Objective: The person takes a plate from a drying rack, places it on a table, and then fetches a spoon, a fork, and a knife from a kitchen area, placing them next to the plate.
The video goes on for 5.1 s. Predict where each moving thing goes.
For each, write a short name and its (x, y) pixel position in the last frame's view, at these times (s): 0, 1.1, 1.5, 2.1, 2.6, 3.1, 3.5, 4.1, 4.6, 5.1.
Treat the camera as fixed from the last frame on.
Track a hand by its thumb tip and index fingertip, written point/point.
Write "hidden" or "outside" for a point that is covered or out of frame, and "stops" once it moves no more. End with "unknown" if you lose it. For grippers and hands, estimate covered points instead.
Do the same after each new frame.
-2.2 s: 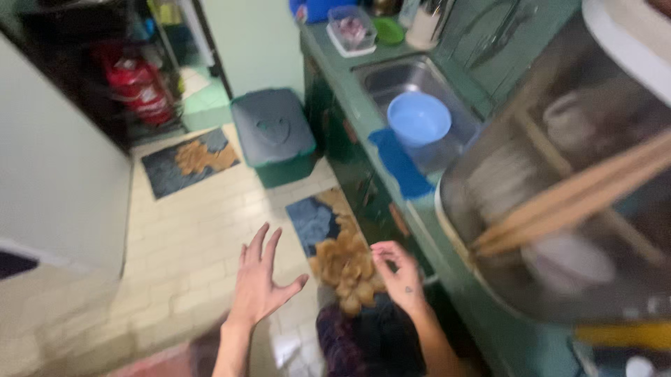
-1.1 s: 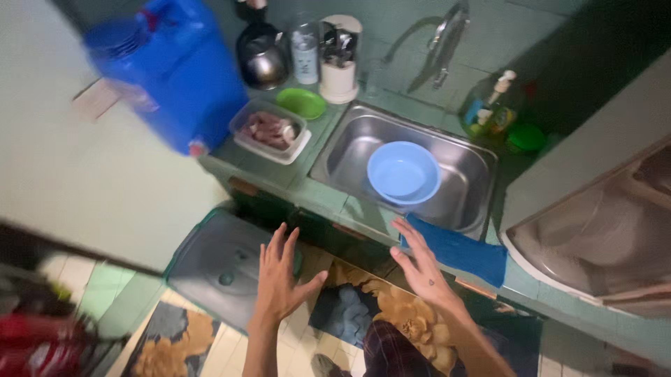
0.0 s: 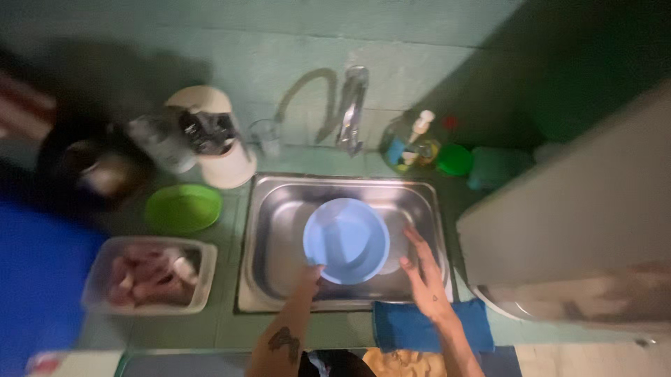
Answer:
light blue plastic basin: (347, 241) (338, 209) (338, 209) (342, 213) (340, 217) (334, 203) (326, 202) (324, 197) (324, 205) (322, 207)
chrome faucet handle: (352, 146) (367, 153) (371, 156) (377, 159) (387, 163) stops
left hand: (327, 260)/(325, 263) (310, 245)/(294, 229) (312, 251)/(299, 231) (315, 251)/(307, 234) (313, 255)/(306, 240) (310, 242)/(302, 229) (306, 246)/(296, 228) (303, 238)/(293, 220) (301, 243)/(290, 226) (299, 247)/(289, 232)
right hand: (402, 259)/(408, 231) (370, 156)/(368, 148) (370, 162)/(367, 151) (381, 171)/(375, 153) (392, 174)/(393, 157) (395, 177)/(393, 160) (389, 178)/(387, 161) (389, 176)/(389, 156) (383, 175)/(385, 154) (380, 175)/(380, 155)

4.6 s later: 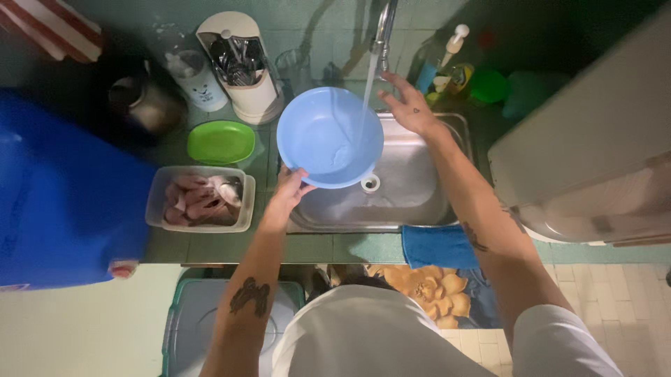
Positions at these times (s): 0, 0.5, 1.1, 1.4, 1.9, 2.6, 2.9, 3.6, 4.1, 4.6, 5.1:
light blue plastic basin: (330, 137) (329, 139) (333, 139) (336, 144) stops
chrome faucet handle: (383, 69) (383, 69) (377, 76) (374, 77) (374, 72) (372, 68) (372, 68) (370, 63) stops
left hand: (306, 172)/(297, 156) (305, 175)/(296, 162) (308, 176)/(302, 163) (312, 178)/(303, 164) (316, 175)/(306, 162) (317, 175)/(307, 165) (315, 177)/(305, 166) stops
right hand: (380, 92)/(384, 72) (376, 92)/(378, 72) (382, 93)/(373, 74) (381, 91)/(366, 76) (380, 85)/(367, 74) (379, 82)/(366, 71) (378, 83)/(365, 69) (378, 79)/(363, 66) stops

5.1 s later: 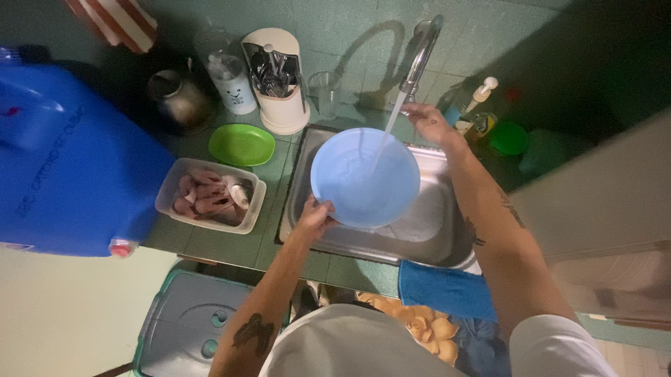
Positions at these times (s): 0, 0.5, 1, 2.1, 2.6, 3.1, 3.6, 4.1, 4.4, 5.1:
light blue plastic basin: (366, 177) (364, 178) (365, 181) (357, 176) (353, 171) (337, 166) (294, 223) (231, 292) (201, 313) (204, 302)
clear plastic container of raw fish: (211, 196) (211, 196) (211, 196) (211, 196) (211, 196) (211, 196) (211, 196) (211, 196) (201, 211) (276, 230)
chrome faucet handle: (408, 106) (407, 109) (411, 107) (402, 105) (402, 107) (407, 132) stops
left hand: (332, 206)/(323, 191) (330, 205)/(319, 191) (330, 207)/(323, 192) (327, 209)/(318, 191) (323, 204)/(314, 186) (310, 208)/(303, 187) (268, 274)/(261, 255) (213, 358)/(201, 342) outside/(175, 367) (175, 368)/(168, 348)
right hand: (411, 119)/(399, 110) (408, 118)/(400, 108) (402, 112)/(395, 107) (396, 108)/(393, 107) (402, 112)/(394, 106) (427, 118)/(420, 108) (369, 194)/(364, 195) (246, 208)/(251, 216) (245, 210)/(256, 208) (331, 219)/(327, 221)

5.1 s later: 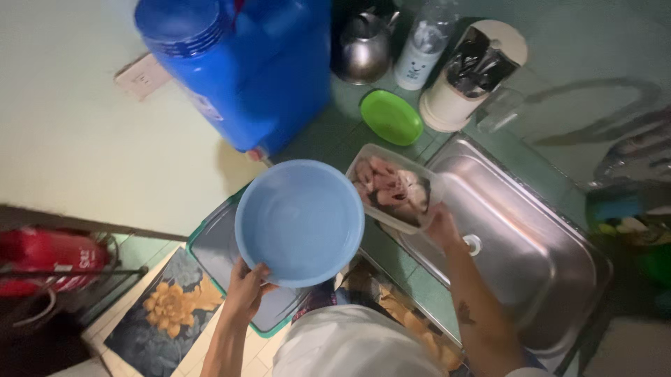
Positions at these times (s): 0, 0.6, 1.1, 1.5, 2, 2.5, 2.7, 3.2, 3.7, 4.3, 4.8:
light blue plastic basin: (300, 223) (309, 190) (324, 167) (320, 163) (321, 166) (331, 186) (331, 195) (333, 184) (333, 178) stops
clear plastic container of raw fish: (392, 188) (433, 212) (466, 220) (469, 229) (453, 231) (459, 243) stops
left hand: (267, 266)/(261, 247) (279, 238)/(272, 221) (301, 214)/(295, 203) (297, 211)/(295, 203) (304, 216)/(302, 208) (315, 227)/(318, 216) (315, 233)/(314, 229) (301, 275)/(293, 253) (288, 287)/(276, 265) (276, 330)/(258, 316) (264, 374)/(252, 360)
right hand: (431, 202)/(426, 203) (473, 234)/(460, 228) (493, 243)/(488, 244) (490, 250)/(487, 244) (487, 243)/(480, 241) (509, 244)/(514, 235) (475, 232)/(481, 214) (367, 212)/(366, 207) (359, 210)/(349, 216) (292, 217)/(291, 219) (304, 208)/(301, 206)

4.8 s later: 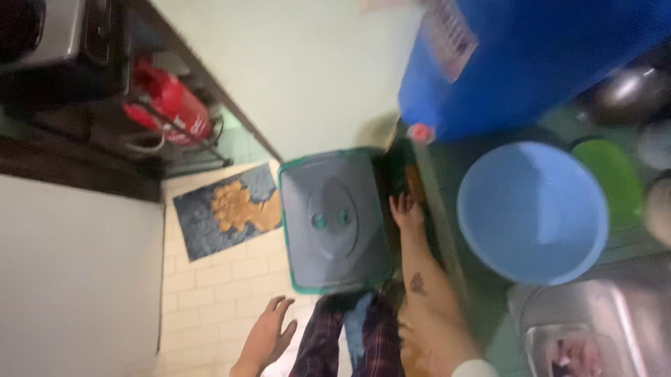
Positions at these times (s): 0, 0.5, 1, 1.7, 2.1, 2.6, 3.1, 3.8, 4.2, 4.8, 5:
large black-handled kitchen knife: hidden (372, 220) (372, 220) (378, 217) (362, 182) outside (445, 358) outside outside outside hidden
green utensil drawer with wooden handle: (414, 188) (386, 202) (381, 202) (381, 202) (381, 202) (381, 202) (381, 202) (381, 202) (381, 202) hidden hidden
left hand: (294, 323)/(291, 301) (299, 305)/(299, 287) (307, 306)/(307, 289) (288, 320)/(288, 303) (324, 271)/(327, 261) (401, 262)/(415, 283) (378, 262)/(380, 276) (324, 293)/(329, 301) outside outside outside
right hand: (415, 201)/(412, 195) (358, 210)/(356, 199) (344, 230)/(341, 235) (379, 194)/(396, 190) (376, 185)/(381, 185) (393, 332)/(399, 308) (421, 330)/(427, 307) (379, 250)/(384, 240) (334, 273)/(331, 236) outside outside

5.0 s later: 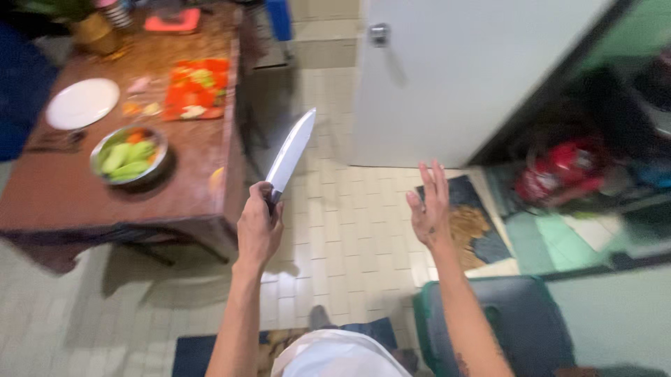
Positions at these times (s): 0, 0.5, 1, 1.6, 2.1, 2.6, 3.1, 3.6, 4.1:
large black-handled kitchen knife: (284, 170) (154, 151) (151, 80) (164, 47) (181, 39) (183, 42) (180, 43) (182, 42) (187, 24)
left hand: (281, 202)/(268, 186) (171, 181)/(155, 177) (168, 110)/(157, 109) (178, 71)/(169, 70) (201, 53)/(195, 57) (203, 51)/(197, 55) (197, 48)/(198, 57) (199, 42)/(200, 52) (199, 52)/(194, 60)
right hand: (409, 191)/(422, 163) (299, 130)/(306, 103) (247, 41)/(249, 24) outside outside outside outside outside outside

